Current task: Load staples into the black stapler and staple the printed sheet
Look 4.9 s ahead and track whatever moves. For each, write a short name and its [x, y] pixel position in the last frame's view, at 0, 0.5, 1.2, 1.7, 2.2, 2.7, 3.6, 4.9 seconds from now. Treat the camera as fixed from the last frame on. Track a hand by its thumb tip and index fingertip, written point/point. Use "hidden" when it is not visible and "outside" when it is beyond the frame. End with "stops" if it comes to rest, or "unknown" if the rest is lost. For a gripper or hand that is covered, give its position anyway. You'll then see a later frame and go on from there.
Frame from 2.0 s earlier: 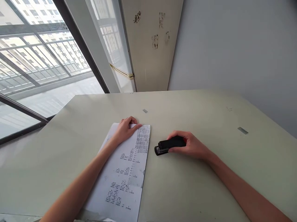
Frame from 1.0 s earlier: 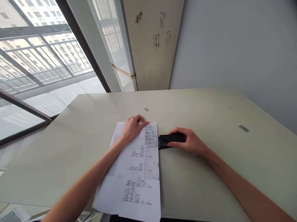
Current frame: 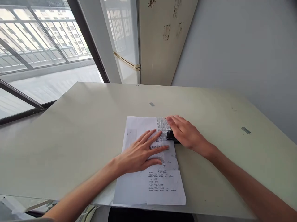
black stapler: [173, 136] [170, 137] [170, 138] [191, 137] [175, 138] [179, 130] [178, 131] [178, 128]
printed paper sheet: [149, 158] [152, 158] [154, 160] [155, 161] [135, 157] [129, 152] [127, 148] [127, 148]
right hand: [168, 117]/[165, 126] [164, 122]/[162, 123] [162, 123]/[162, 124] [159, 128]/[158, 120] [177, 141]/[175, 132] [180, 132]/[178, 129] [178, 135]/[178, 130] [178, 131]/[179, 126]

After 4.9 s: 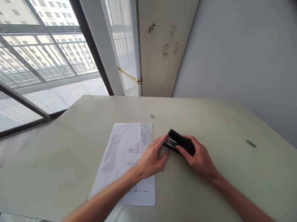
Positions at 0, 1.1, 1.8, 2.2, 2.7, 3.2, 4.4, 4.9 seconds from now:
black stapler: [179, 142] [151, 121] [151, 121] [151, 121] [151, 121] [151, 121] [176, 137] [177, 138]
printed paper sheet: [129, 160] [129, 160] [132, 167] [133, 168] [136, 170] [136, 170] [131, 157] [131, 157]
strip of staples: hidden [164, 169] [164, 169] [182, 163] [232, 139] [239, 140] stops
left hand: [167, 151]/[170, 134] [119, 157]/[124, 145] [130, 130]/[131, 128] [126, 126]/[126, 127] [126, 128]/[127, 130] [125, 129]/[127, 131] [155, 145]/[154, 136] [168, 140]/[163, 139]
right hand: [179, 145]/[180, 139] [150, 123]/[152, 119] [171, 177]/[168, 169] [186, 167]/[181, 163] [229, 142]/[227, 135] [153, 127]/[157, 119] [191, 131]/[182, 133] [183, 138]/[180, 134]

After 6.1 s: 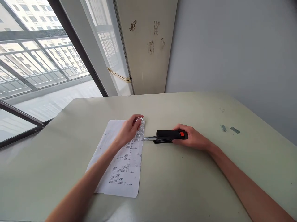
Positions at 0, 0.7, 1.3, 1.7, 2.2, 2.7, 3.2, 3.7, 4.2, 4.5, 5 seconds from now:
black stapler: [170, 136] [170, 136] [170, 136] [170, 136] [170, 136] [165, 141] stops
printed paper sheet: [120, 155] [120, 155] [120, 155] [120, 155] [120, 155] [120, 155] [120, 155] [118, 159] [117, 162] [122, 166] [134, 165]
strip of staples: [144, 124] [148, 137] [149, 137] [149, 138] hidden hidden hidden hidden hidden hidden hidden
left hand: [140, 119]/[143, 119] [149, 140]/[152, 133] [149, 138]/[153, 136] [150, 139]/[154, 137] [143, 141]/[143, 142] [151, 144]/[149, 148] [151, 144]/[148, 148] [132, 128]/[131, 120] [135, 124]/[130, 125] [137, 123]/[134, 126] [137, 122]/[137, 121]
right hand: [173, 141]/[174, 136] [172, 140]/[173, 136] [172, 140]/[173, 136] [171, 140]/[173, 136] [172, 141]/[172, 136] [166, 145]/[165, 141] [164, 146]/[161, 141] [165, 145]/[162, 140] stops

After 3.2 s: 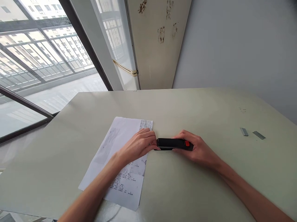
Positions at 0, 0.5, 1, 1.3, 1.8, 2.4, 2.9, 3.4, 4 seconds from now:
black stapler: [174, 144] [173, 144] [174, 143] [174, 144] [176, 143] [165, 144] [162, 145] stops
printed paper sheet: [125, 158] [124, 159] [122, 161] [127, 166] [140, 166] [139, 171] stops
left hand: [161, 147]/[156, 149] [138, 127]/[138, 118] [141, 121]/[136, 122] [144, 121]/[141, 123] [145, 120]/[143, 119] [154, 172]/[161, 156] [156, 174]/[162, 157] stops
right hand: [174, 148]/[171, 143] [175, 148]/[172, 142] [175, 148]/[172, 142] [175, 148]/[173, 143] [177, 148]/[174, 141] [157, 124]/[159, 134] [154, 129]/[154, 130] [153, 130]/[154, 133] [154, 132]/[155, 132]

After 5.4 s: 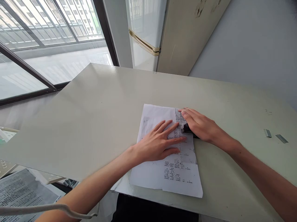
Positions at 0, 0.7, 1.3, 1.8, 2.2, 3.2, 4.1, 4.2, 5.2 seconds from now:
black stapler: [187, 129] [185, 129] [185, 130] [183, 129] [194, 129] [199, 128] [204, 134] [205, 135] [207, 124]
printed paper sheet: [165, 148] [165, 148] [165, 149] [163, 149] [157, 146] [147, 126] [145, 127] stops
left hand: [179, 153]/[185, 139] [179, 153]/[185, 139] [180, 153]/[185, 139] [180, 152]/[185, 139] [172, 149]/[180, 134] [183, 115]/[183, 110] [172, 103]/[181, 108] [171, 105]/[180, 109] [178, 127]/[188, 110]
right hand: [185, 113]/[177, 115] [183, 114]/[176, 113] [182, 114]/[177, 113] [180, 113]/[176, 109] [201, 121]/[189, 121] [219, 113]/[204, 115] [211, 126]/[194, 132] [210, 126]/[193, 133] [212, 120]/[199, 119]

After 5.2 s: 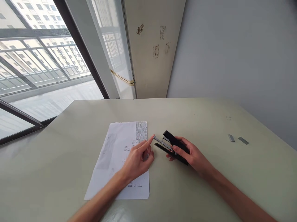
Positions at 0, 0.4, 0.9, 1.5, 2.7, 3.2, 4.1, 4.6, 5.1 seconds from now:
black stapler: [174, 147] [174, 141] [171, 148] [177, 140] [208, 124] [167, 143] [158, 148] [158, 147] [160, 147]
printed paper sheet: [124, 157] [124, 157] [124, 157] [148, 159] [201, 159] [204, 160] stops
left hand: [151, 154]/[157, 136] [140, 136]/[143, 130] [147, 141]/[148, 141] [136, 150]/[139, 144] [203, 143]/[208, 140] [141, 141]/[143, 133] [138, 149]/[138, 149] [140, 150]/[140, 150] [140, 149]/[140, 151]
right hand: [173, 144]/[170, 142] [175, 143]/[176, 137] [171, 152]/[171, 142] [178, 142]/[178, 134] [211, 126]/[211, 117] [168, 147]/[167, 137] [157, 151]/[157, 143] [159, 149]/[158, 141] [159, 151]/[160, 140]

